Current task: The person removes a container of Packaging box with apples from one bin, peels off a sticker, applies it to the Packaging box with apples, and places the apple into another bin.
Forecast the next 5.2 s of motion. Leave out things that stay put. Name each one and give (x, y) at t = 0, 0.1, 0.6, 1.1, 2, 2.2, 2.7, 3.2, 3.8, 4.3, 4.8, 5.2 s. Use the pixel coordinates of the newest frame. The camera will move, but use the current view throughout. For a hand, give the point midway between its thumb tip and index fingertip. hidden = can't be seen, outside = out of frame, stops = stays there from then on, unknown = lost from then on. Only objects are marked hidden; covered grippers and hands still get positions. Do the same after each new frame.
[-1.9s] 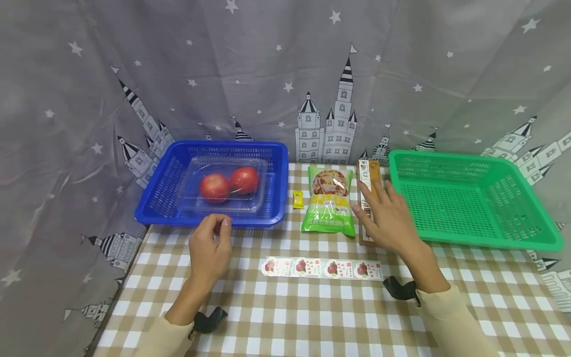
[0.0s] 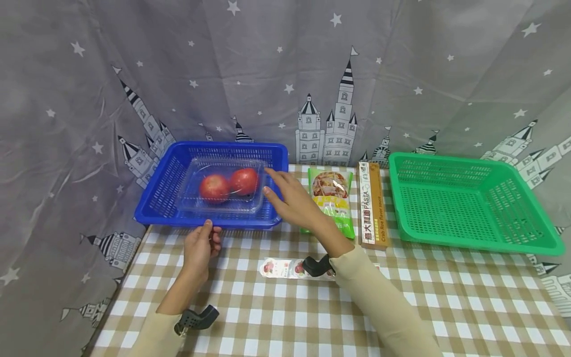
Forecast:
clear plastic box of apples: (226, 184) (226, 184) (226, 184) (224, 185) (220, 182) (220, 181) (221, 181) (210, 177) (212, 194) (229, 224) (265, 256) (281, 279)
right hand: (254, 178) (250, 177) (239, 170) (240, 173) (232, 180) (232, 178) (236, 178) (234, 174) (251, 193) (275, 220) (308, 255) (325, 278)

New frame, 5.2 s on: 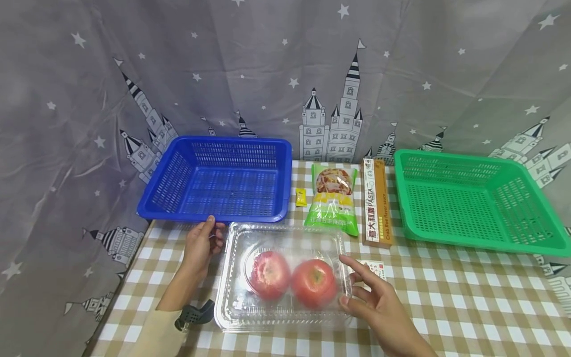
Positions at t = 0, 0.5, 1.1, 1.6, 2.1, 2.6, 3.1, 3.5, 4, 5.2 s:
clear plastic box of apples: (285, 277) (303, 295) (311, 307) stops
strip of fruit stickers: (325, 267) (325, 267) (325, 267) (325, 267) (325, 267) (325, 267) (326, 256) (324, 255) (325, 247) (326, 232)
white fruit label sticker: (276, 265) (276, 265) (276, 265) (276, 265) (276, 265) hidden hidden hidden (278, 248) (297, 241)
left hand: (208, 221) (208, 221) (208, 221) (212, 223) (255, 245) (260, 254) (258, 256) (258, 254) (261, 242) (283, 236)
right hand: (329, 276) (344, 298) (348, 312) (345, 312) (346, 311) (350, 303) (355, 280) (358, 257) (330, 232) (292, 237)

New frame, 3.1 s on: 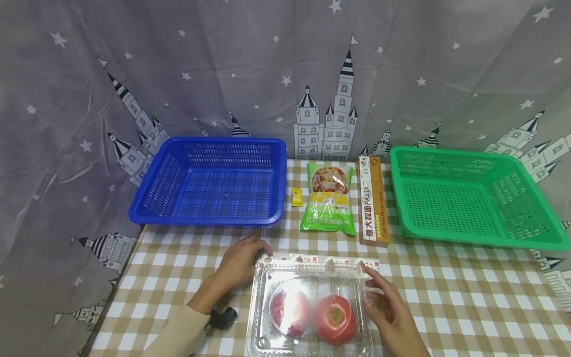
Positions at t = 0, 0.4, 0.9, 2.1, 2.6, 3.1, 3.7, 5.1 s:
strip of fruit stickers: (319, 263) (318, 263) (317, 255) (317, 242) (325, 243) (323, 250) (321, 251) hidden
white fruit label sticker: hidden hidden (274, 251) (292, 245) (293, 248) (291, 250) (291, 253) (292, 258)
left hand: (253, 258) (254, 257) (257, 244) (278, 238) (280, 236) (279, 231) stops
right hand: (352, 281) (356, 257) (326, 233) (287, 239) (285, 240) (281, 243) (285, 246) (279, 252)

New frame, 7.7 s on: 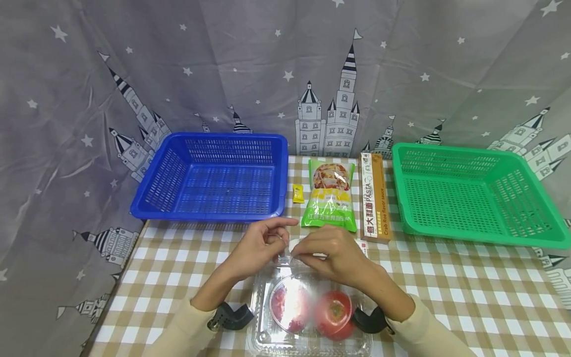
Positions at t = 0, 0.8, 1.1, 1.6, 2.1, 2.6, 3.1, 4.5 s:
white fruit label sticker: (288, 257) (305, 253) (311, 258) (324, 265) (324, 281) (321, 292) (319, 298) (316, 303)
left hand: (282, 233) (260, 236) (253, 237) (247, 249) (243, 271) (252, 294) stops
right hand: (283, 255) (303, 255) (311, 259) (317, 263) (318, 267) (312, 276) (309, 278) (306, 286)

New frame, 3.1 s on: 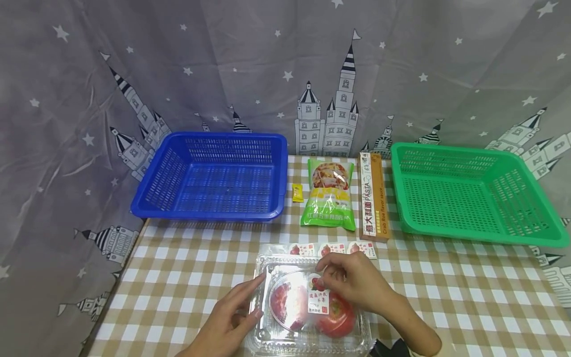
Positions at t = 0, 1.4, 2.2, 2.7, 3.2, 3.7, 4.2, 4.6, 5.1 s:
right hand: (308, 276) (305, 284) (301, 297) (301, 297) (301, 298) (309, 284) (386, 243) (430, 235) (435, 233)

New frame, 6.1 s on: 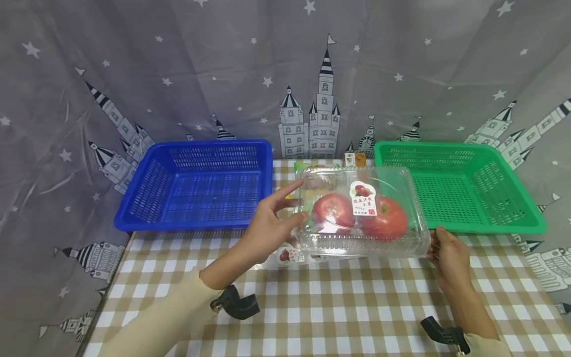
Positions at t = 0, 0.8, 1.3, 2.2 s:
clear plastic box of apples: (360, 212) (428, 184) (443, 180) (438, 191)
white fruit label sticker: (363, 198) (430, 170) (450, 169) (447, 183)
left hand: (295, 197) (367, 166) (395, 163) (402, 181)

